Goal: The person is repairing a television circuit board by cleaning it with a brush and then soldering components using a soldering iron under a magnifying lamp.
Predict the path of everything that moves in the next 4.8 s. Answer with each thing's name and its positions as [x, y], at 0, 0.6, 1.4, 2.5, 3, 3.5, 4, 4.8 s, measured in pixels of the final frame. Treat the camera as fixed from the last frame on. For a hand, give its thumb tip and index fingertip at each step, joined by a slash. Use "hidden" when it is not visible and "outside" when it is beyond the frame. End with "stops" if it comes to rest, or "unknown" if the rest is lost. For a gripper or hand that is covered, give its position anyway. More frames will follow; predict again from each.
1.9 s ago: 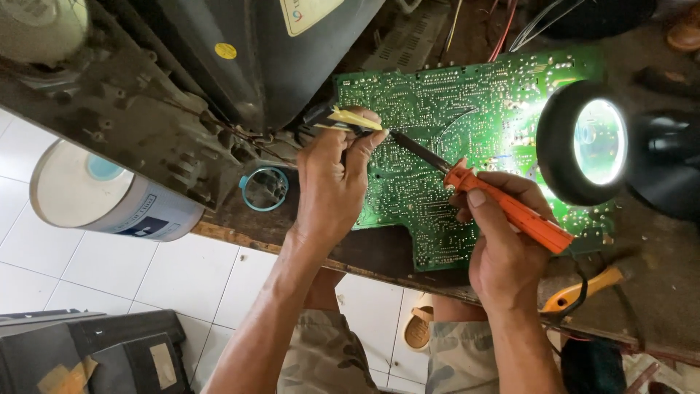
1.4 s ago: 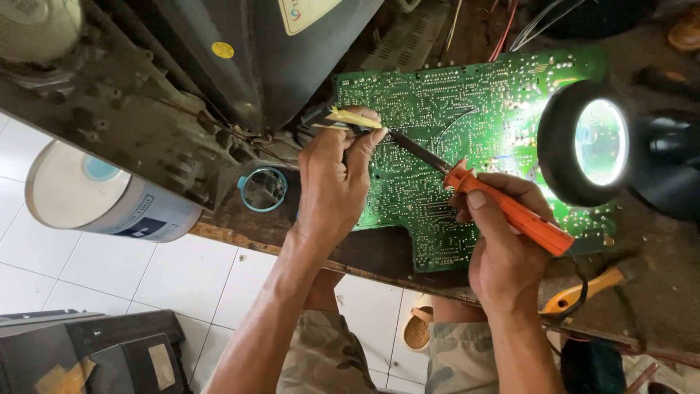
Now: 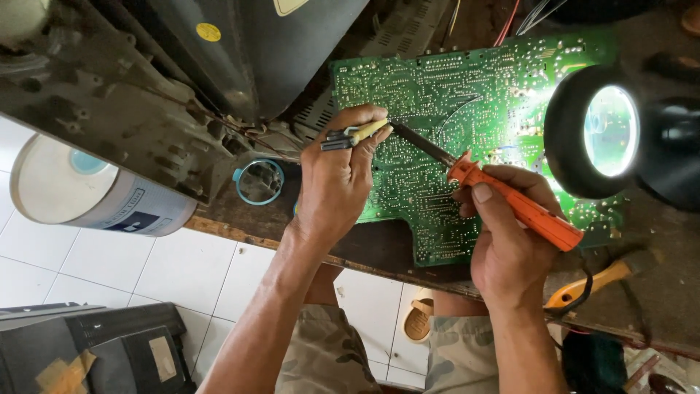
yellow and black utility knife: [357, 134] [352, 140] [347, 136] [353, 133] [358, 133] [327, 144] [313, 200] [331, 197]
left hand: [372, 138]/[383, 115] [369, 141]/[378, 115] [371, 136]/[376, 115] [373, 135]/[379, 115] [371, 137]/[381, 113] [365, 136]/[364, 117] [325, 160]/[324, 144] [334, 181]/[331, 149]

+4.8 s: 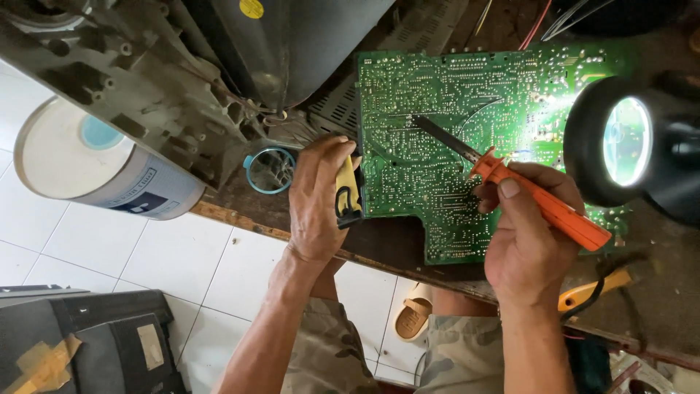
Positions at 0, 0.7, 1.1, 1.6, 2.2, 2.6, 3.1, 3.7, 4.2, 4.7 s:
yellow and black utility knife: [347, 190] [348, 188] [348, 188] [350, 188] [330, 191] [305, 128] [355, 101] [358, 97] [367, 91] [373, 100]
left hand: [349, 175]/[352, 142] [338, 168]/[351, 143] [337, 166]/[350, 143] [339, 166]/[351, 144] [349, 163]/[346, 144] [364, 125]/[358, 106] [386, 126]/[384, 102] [390, 123]/[388, 101] [393, 119]/[395, 99] [394, 126]/[393, 104]
right hand: [510, 186]/[514, 172] [505, 187]/[511, 172] [502, 189]/[509, 173] [503, 185]/[510, 170] [513, 173]/[513, 166] [512, 181]/[519, 165] [496, 189]/[507, 164] [498, 186]/[511, 162] stops

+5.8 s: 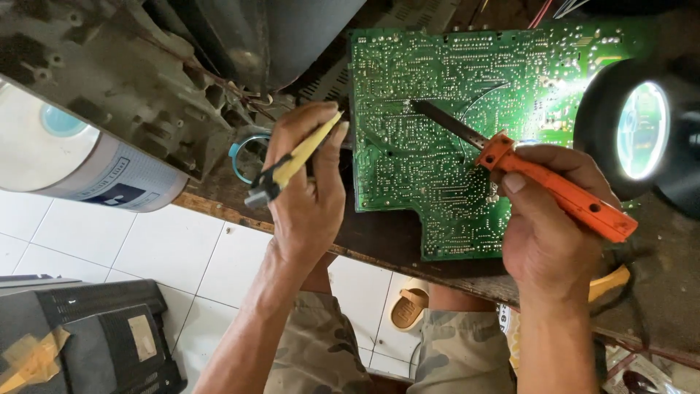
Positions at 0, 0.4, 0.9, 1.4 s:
orange-handled soldering iron: [523, 169] [521, 168] [521, 168] [632, 247]
yellow and black utility knife: [293, 162] [321, 211] [342, 218] [363, 307]
left hand: [340, 131]/[335, 114] [336, 168]/[332, 154] [337, 184]/[342, 158] [368, 257]/[369, 238]
right hand: [511, 175]/[524, 154] [510, 177]/[520, 155] [512, 180]/[522, 158] [631, 279]/[638, 235]

